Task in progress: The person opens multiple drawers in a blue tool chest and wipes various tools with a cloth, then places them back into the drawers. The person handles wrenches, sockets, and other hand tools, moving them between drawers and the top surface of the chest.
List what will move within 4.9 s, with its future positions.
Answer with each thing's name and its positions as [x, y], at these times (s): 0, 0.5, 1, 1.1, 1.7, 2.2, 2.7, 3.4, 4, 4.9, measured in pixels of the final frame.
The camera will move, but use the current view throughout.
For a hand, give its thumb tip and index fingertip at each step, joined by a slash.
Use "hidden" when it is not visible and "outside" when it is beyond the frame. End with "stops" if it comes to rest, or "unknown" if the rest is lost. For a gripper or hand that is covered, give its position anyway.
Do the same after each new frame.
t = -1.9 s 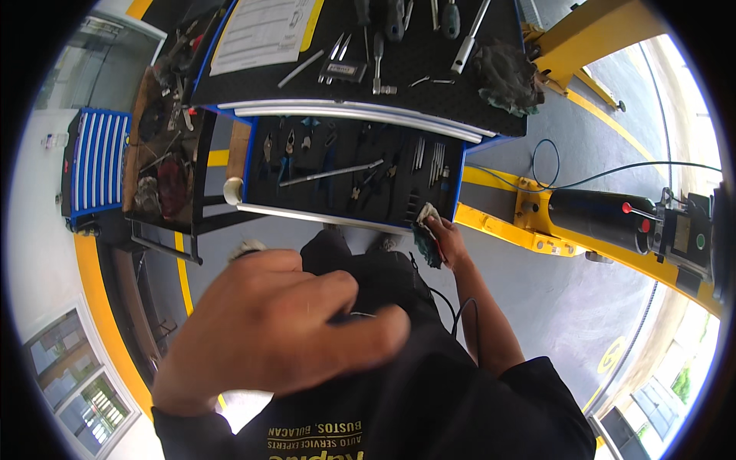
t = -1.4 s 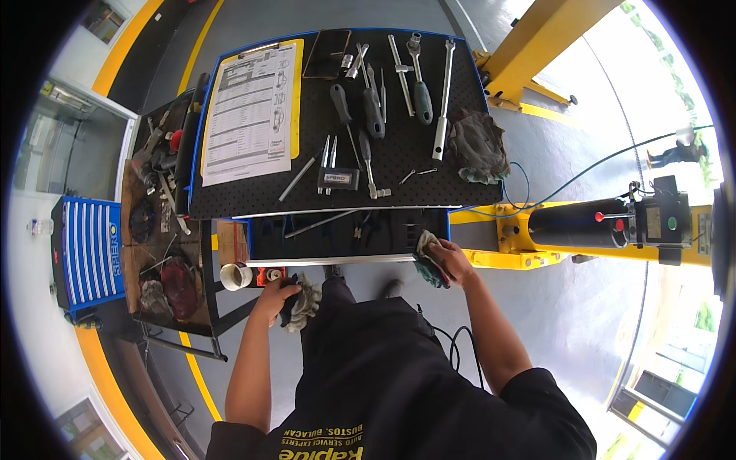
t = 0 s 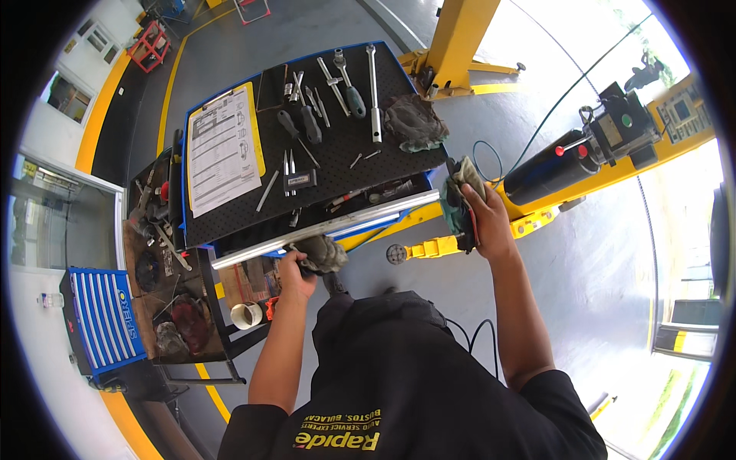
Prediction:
blue drawer of sockets and ratchets: [328, 221] [328, 247] stops
navy and off-white rag: [321, 254] [408, 274] [288, 296] [310, 292] [434, 244] [298, 300] [211, 353] [388, 319] [350, 325] [340, 294]
green, red and white rag: [461, 204] [460, 235] [461, 249] [470, 252] [498, 280] [452, 226] [466, 229] [436, 275] [366, 291] [345, 221]
left hand: [302, 252]/[304, 244] [410, 287]/[404, 254] [304, 314]/[310, 297] [324, 309]/[330, 290] [468, 261]/[471, 252] [313, 314]/[321, 299] [193, 347]/[191, 341] [389, 300]/[389, 298] [346, 302]/[353, 297] [329, 263]/[333, 261]
right hand: [464, 185]/[453, 180] [465, 218]/[462, 202] [463, 234]/[461, 218] [473, 238]/[471, 222] [502, 266]/[501, 248] [453, 209]/[440, 194] [466, 220]/[460, 209] [439, 266]/[436, 250] [358, 295]/[353, 275] [349, 227]/[345, 213]

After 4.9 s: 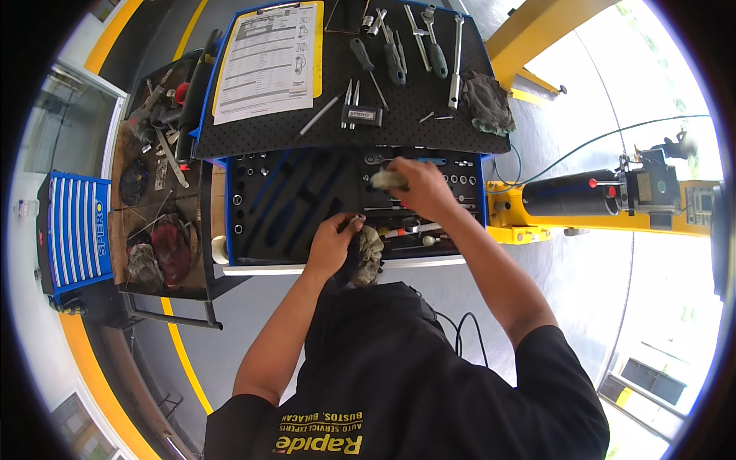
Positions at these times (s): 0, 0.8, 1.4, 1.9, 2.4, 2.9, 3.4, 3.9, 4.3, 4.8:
navy and off-white rag: [361, 258] [350, 243] [331, 233] [407, 211] [406, 214] [406, 217] [326, 205] [277, 247] stops
green, red and white rag: [391, 182] [427, 201] [425, 192] [458, 246] [455, 246] [471, 248] [362, 215] [279, 261] stops
small metal hex key: [444, 117] [444, 117] [444, 117] [444, 117] [444, 117] [444, 117] [444, 117] [442, 121] [427, 169] [407, 234]
small metal bit: [427, 117] [427, 117] [427, 117] [427, 117] [427, 117] [427, 117] [427, 117] [427, 117] [425, 123] [410, 238]
left hand: [360, 221]/[362, 220] [362, 207]/[354, 204] [356, 202]/[341, 204] [429, 194]/[428, 182] [424, 192]/[419, 189] [431, 214]/[425, 186] [303, 198]/[349, 190] [265, 242]/[279, 229] [267, 242]/[276, 233] [265, 240]/[272, 233]
right hand: [393, 189]/[394, 173] [422, 208]/[432, 193] [425, 202]/[435, 190] [454, 249]/[463, 240] [452, 251]/[461, 241] [469, 243]/[473, 237] [379, 204]/[381, 198] [452, 123]/[450, 120] [433, 118]/[432, 115] [402, 241]/[406, 238]

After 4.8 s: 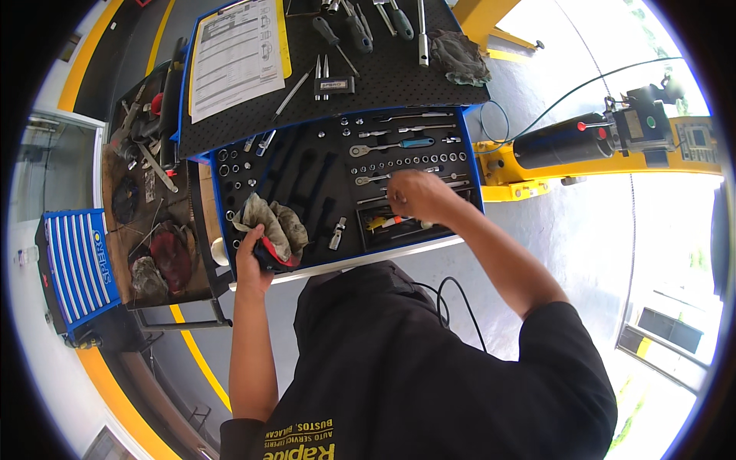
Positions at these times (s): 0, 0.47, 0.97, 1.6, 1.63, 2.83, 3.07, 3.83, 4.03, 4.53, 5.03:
navy and off-white rag: [271, 231] [271, 232] [276, 230] [278, 236] [278, 236] [112, 287] [138, 248] [250, 270] [254, 271] [254, 277] [242, 282]
green, red and white rag: [275, 244] [274, 244] [277, 243] [279, 249] [279, 249] [113, 292] [133, 229] [253, 269] [256, 271] [257, 280] [244, 284]
long chrome breaker bar: [422, 28] [422, 28] [422, 28] [436, 17] [438, 17] [187, 371] [185, 327] [280, 217] [283, 220] [288, 226] [283, 227]
left hand: [259, 227]/[266, 219] [259, 229]/[265, 222] [261, 223]/[269, 216] [264, 231]/[271, 222] [263, 232]/[270, 223] [86, 315]/[101, 238] [133, 258]/[124, 227] [258, 276]/[238, 263] [265, 279]/[241, 267] [268, 284]/[241, 271] [259, 286]/[235, 278]
right hand: [396, 205]/[399, 202] [408, 196]/[407, 192] [433, 76]/[438, 79] [431, 43]/[430, 54] [438, 48]/[437, 59] [299, 366]/[291, 354] [235, 302]/[240, 289] [284, 204]/[282, 206] [284, 210]/[289, 219] [316, 148]/[330, 166] [310, 157]/[335, 154]

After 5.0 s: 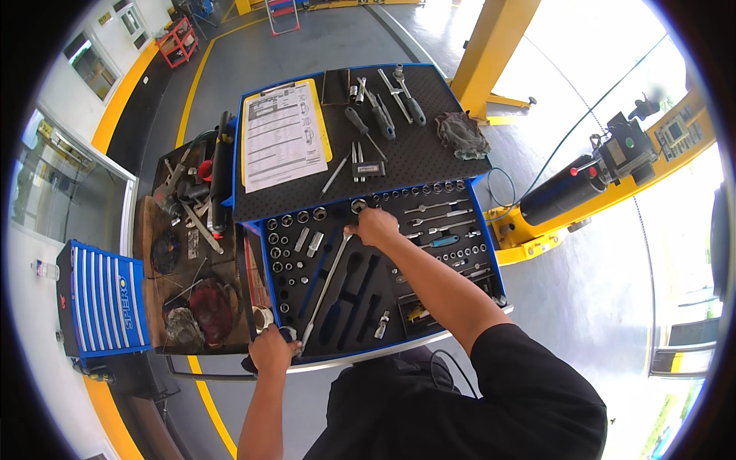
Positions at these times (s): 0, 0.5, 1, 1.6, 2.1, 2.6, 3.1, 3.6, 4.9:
navy and off-white rag: [282, 339] [276, 337] [280, 341] [246, 289] [295, 307] [309, 289] [319, 295] [317, 287] [285, 321]
green, red and white rag: [284, 342] [279, 340] [282, 340] [247, 292] [299, 305] [313, 288] [322, 293] [321, 285] [287, 321]
chrome sliding T-handle: [396, 95] [396, 95] [398, 92] [327, 319] [318, 263] [325, 250] [333, 257] [332, 252] [322, 265]
left hand: [298, 344]/[275, 335] [293, 340]/[269, 331] [294, 344]/[272, 341] [254, 296]/[256, 284] [309, 319]/[291, 303] [318, 301]/[303, 285] [322, 304]/[310, 290] [324, 298]/[308, 284] [292, 326]/[278, 315]
right hand: [346, 230]/[367, 228] [404, 105]/[404, 101] [399, 99]/[399, 110] [367, 295]/[361, 298] [348, 241]/[345, 245] [348, 220]/[344, 226] [342, 231]/[335, 226] [355, 230]/[348, 225] [362, 224]/[347, 208]

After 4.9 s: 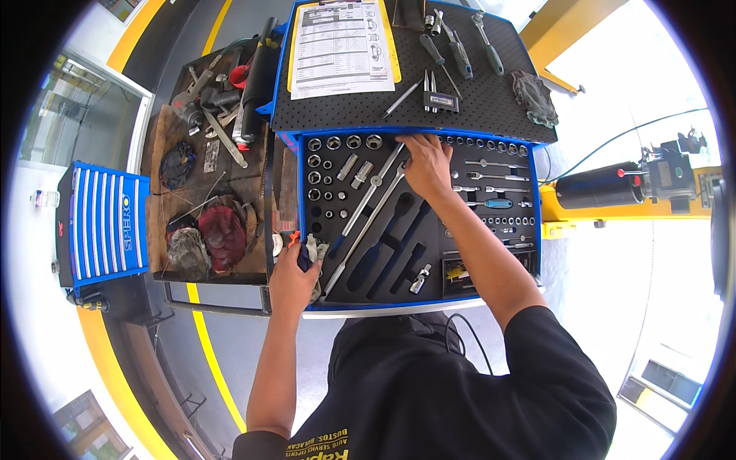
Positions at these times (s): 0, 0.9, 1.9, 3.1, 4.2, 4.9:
navy and off-white rag: [311, 255] [317, 243] [304, 251] [302, 307] [369, 310] [321, 245]
green, red and white rag: [313, 255] [319, 243] [307, 254] [298, 308] [365, 313] [325, 243]
large ratchet with grey-blue grip: [488, 44] [488, 44] [490, 49] [368, 278] [411, 310] [393, 219]
left hand: [318, 261]/[302, 247] [331, 252]/[303, 236] [315, 253]/[288, 239] [299, 292]/[296, 276] [361, 290]/[362, 271] [320, 257]/[317, 237]
right hand: [416, 160]/[402, 139] [397, 178]/[391, 164] [491, 53]/[487, 61] [368, 229]/[346, 256] [400, 250]/[387, 284] [415, 180]/[406, 183]

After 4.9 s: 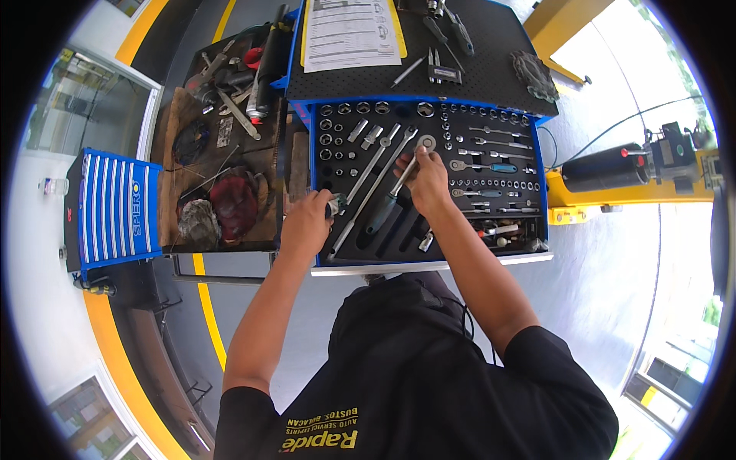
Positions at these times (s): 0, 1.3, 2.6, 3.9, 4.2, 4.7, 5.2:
navy and off-white rag: [331, 208] [297, 226] [310, 264] [334, 265] [326, 261] [341, 264] [343, 264]
green, red and white rag: [335, 206] [296, 233] [308, 269] [333, 271] [327, 271] [338, 269] [339, 270]
large ratchet with grey-blue grip: [401, 184] [392, 201] stops
chrome extension bar: [440, 6] [440, 6] [440, 6] [441, 8] [454, 163] [412, 244] [418, 230]
large chrome socket: [432, 6] [432, 6] [432, 6] hidden [464, 126] [419, 211] [425, 197]
left hand: [330, 220]/[327, 200] [307, 209]/[289, 200] [306, 242]/[295, 236] [323, 250]/[310, 250] [311, 240]/[309, 241] [336, 247]/[330, 242] [340, 247]/[335, 240]
right hand: [422, 147]/[413, 151] [418, 162]/[436, 162] [322, 215]/[325, 215] [464, 15]/[458, 10] [480, 136]/[467, 129] [423, 224]/[415, 203] [432, 207]/[428, 193]

